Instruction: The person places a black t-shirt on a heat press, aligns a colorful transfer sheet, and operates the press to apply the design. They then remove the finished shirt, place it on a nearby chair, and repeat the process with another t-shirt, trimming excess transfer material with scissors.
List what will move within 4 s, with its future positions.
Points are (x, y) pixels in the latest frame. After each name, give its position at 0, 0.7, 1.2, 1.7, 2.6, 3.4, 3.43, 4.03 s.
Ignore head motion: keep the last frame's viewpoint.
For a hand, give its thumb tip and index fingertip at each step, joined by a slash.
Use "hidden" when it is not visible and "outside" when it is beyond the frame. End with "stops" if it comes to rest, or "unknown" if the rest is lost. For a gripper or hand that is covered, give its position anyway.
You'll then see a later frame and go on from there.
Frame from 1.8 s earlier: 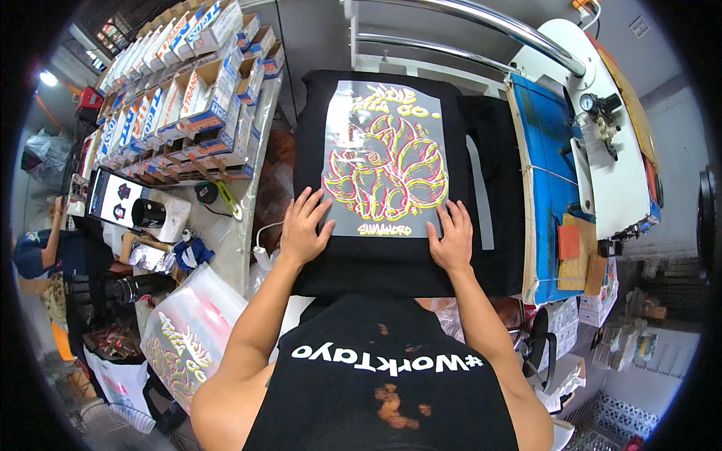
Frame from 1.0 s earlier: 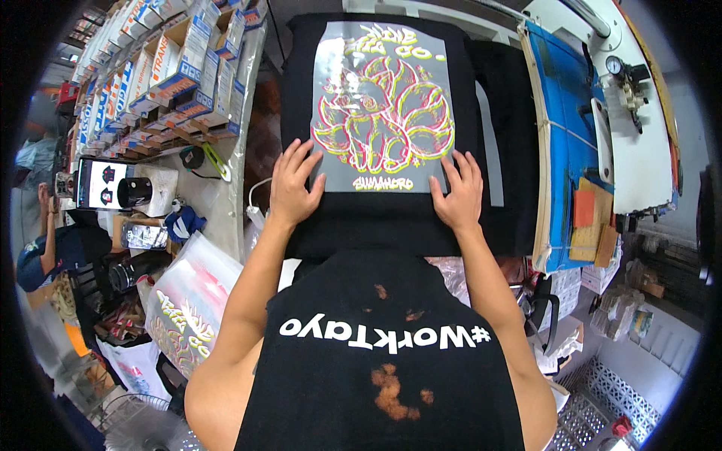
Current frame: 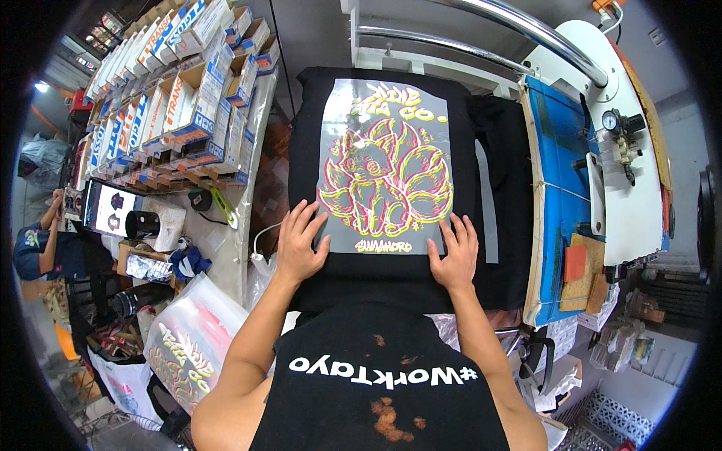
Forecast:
left hand: (326, 239)/(324, 215) (322, 237)/(323, 214) (324, 238)/(324, 215) (294, 177)/(299, 181) (277, 191)/(277, 165) (287, 210)/(286, 209) (288, 210)/(287, 209) (325, 241)/(322, 230)
right hand: (431, 243)/(443, 223) (430, 243)/(442, 223) (430, 242)/(442, 222) (469, 189)/(461, 196) (481, 196)/(488, 178) (478, 214)/(473, 215) (478, 213)/(473, 215) (617, 261)/(620, 260)

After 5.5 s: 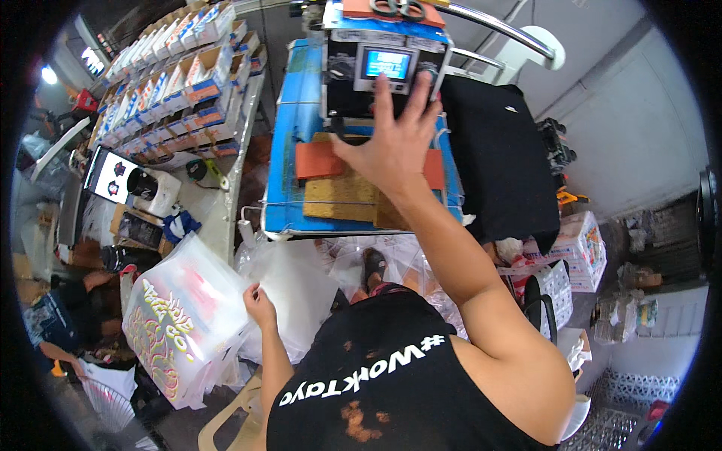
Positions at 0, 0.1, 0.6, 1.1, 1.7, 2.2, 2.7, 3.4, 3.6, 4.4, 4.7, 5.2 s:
black t-shirt with neon fox print: (501, 160) (501, 160) (518, 166) (574, 249) (546, 429) (557, 360) (582, 229) (498, 125) (496, 132) (500, 139) (509, 137) (528, 138)
blue and white heat press head: (367, 118) (360, 120) (351, 87) stops
left hand: (261, 288)/(259, 283) (276, 297)/(275, 292) (414, 279)/(409, 278) (489, 202)/(505, 200) (483, 372)/(475, 359) (449, 344)/(450, 332) (493, 220)/(498, 210) (406, 37)/(398, 41) (408, 48)/(400, 46) (423, 70)/(414, 70) (460, 79)/(460, 75) (484, 163)/(480, 141)
right hand: (339, 136)/(380, 73) (330, 137)/(371, 74) (475, 215)/(485, 217) (621, 267)/(611, 259) (543, 373)/(519, 374) (593, 290)/(596, 278) (605, 201)/(602, 195) (533, 82)/(530, 80) (531, 87)/(530, 84) (517, 95)/(516, 97) (499, 92)/(501, 89) (520, 162)/(524, 145)

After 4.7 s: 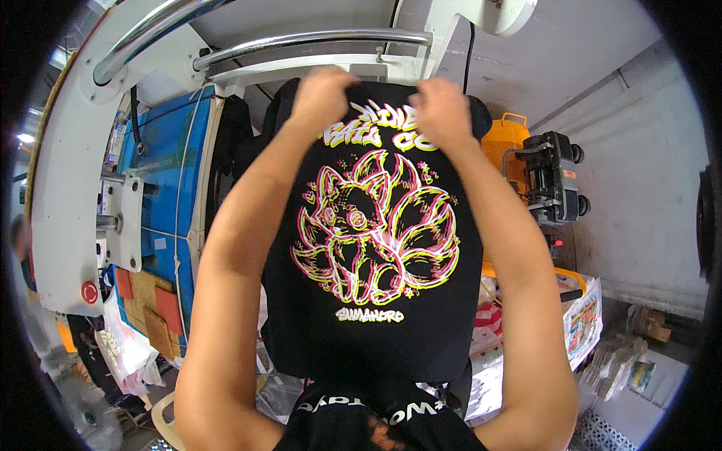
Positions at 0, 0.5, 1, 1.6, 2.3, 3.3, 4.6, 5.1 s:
black t-shirt with transfer film on it: hidden hidden hidden hidden hidden (115, 327) (164, 248) (94, 335)
black t-shirt with neon fox print: (375, 225) (372, 243) (363, 264) (184, 303) stops
blue and white heat press head: (122, 216) (122, 216) (122, 216) (124, 232) (131, 214) (149, 331) (238, 308) (134, 379)
left hand: (332, 89)/(339, 79) (325, 265)/(314, 231) (309, 325)/(289, 298) (102, 305)/(90, 294) (112, 259)/(108, 257) (230, 409)/(222, 406) (142, 289)/(146, 291) (103, 324)/(109, 319)
right hand: (423, 99)/(433, 90) (422, 255)/(444, 219) (443, 320)/(473, 299) (345, 338)/(362, 310) (341, 345)/(352, 326) (214, 385)/(225, 374) (338, 374)/(360, 380) (152, 292)/(157, 272)

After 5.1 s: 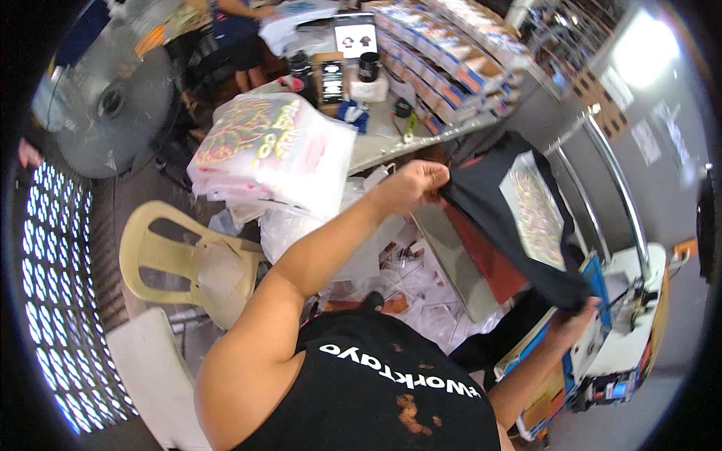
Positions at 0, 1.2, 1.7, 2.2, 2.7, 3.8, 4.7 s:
black t-shirt with transfer film on it: (521, 216) (146, 396) (141, 375) (141, 375) (141, 375) hidden hidden
plain black t-shirt: hidden hidden hidden hidden (267, 126) (395, 306) (410, 275)
loose neon fox transfer sheet: (274, 147) (274, 147) (274, 147) (271, 146) (269, 62) (279, 136) (279, 136)
left hand: (442, 175)/(449, 186) (193, 384)/(184, 387) (207, 323)/(196, 315) (270, 171)/(271, 166) (222, 84)/(224, 81) (389, 343)/(396, 336) (392, 192)/(401, 182)
right hand: (587, 295)/(583, 287) (195, 302)/(193, 291) (359, 229)/(360, 229) (332, 256)/(334, 252) (276, 131)/(280, 140) (417, 343)/(430, 326) (468, 365)/(477, 365)

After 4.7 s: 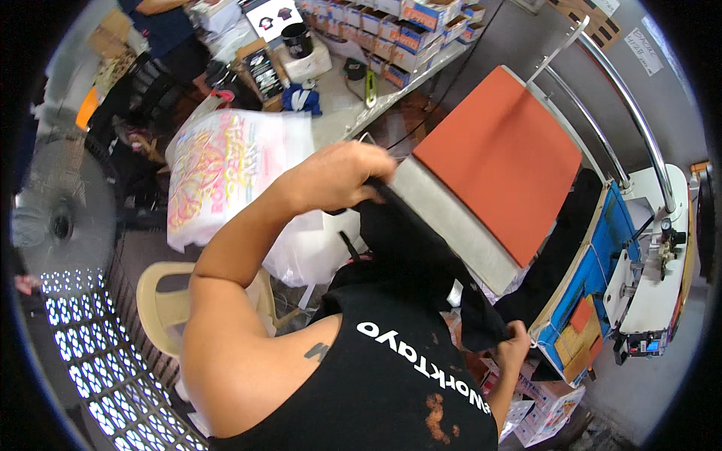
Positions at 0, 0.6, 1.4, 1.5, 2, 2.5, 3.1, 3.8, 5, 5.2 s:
plain black t-shirt: (417, 265) (516, 164) (480, 181) (477, 184) (470, 202) (470, 202) (459, 208) (463, 205) (465, 197) (465, 197)
small orange rubber pad: (582, 315) (582, 315) (582, 315) (582, 315) (582, 315) (562, 257) (507, 120) hidden hidden hidden
left hand: (364, 194)/(371, 179) (442, 27)/(449, 18) (409, 102)/(399, 110) (395, 111)/(386, 120) (343, 165)/(336, 157) (489, 179)/(493, 172) (501, 113)/(508, 110) (504, 148)/(502, 140) (468, 110)/(468, 111) (380, 0)/(378, 1)
right hand: (501, 336)/(510, 334) (641, 239)/(645, 242) (546, 253)/(540, 254) (548, 266)/(541, 268) (544, 298)/(542, 304) (562, 270)/(566, 274) (513, 172)/(525, 165) (522, 168)/(525, 165) (502, 166)/(518, 165) (495, 175)/(516, 168)

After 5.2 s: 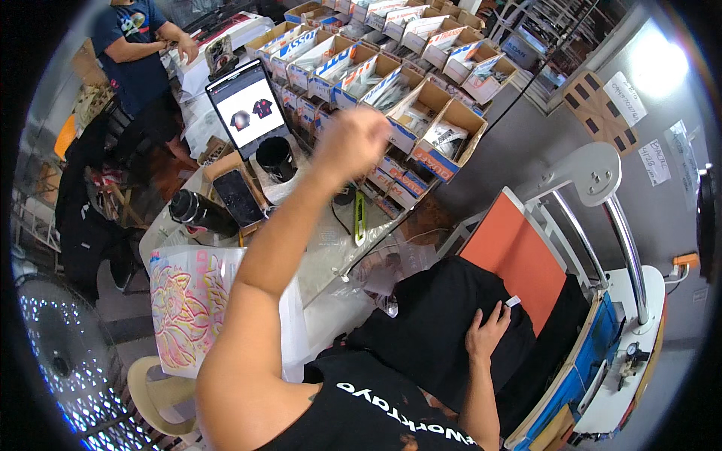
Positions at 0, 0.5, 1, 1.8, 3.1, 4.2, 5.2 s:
left hand: (387, 131)/(383, 129) (370, 76)/(376, 77) (371, 75)/(375, 59) (435, 157)/(432, 159) (372, 90)/(372, 85) (381, 92)/(375, 82) (386, 83)/(380, 74)
right hand: (480, 314)/(501, 305) (482, 313)/(503, 303) (481, 313)/(503, 303) (484, 320)/(496, 313) (475, 340)/(488, 330) stops

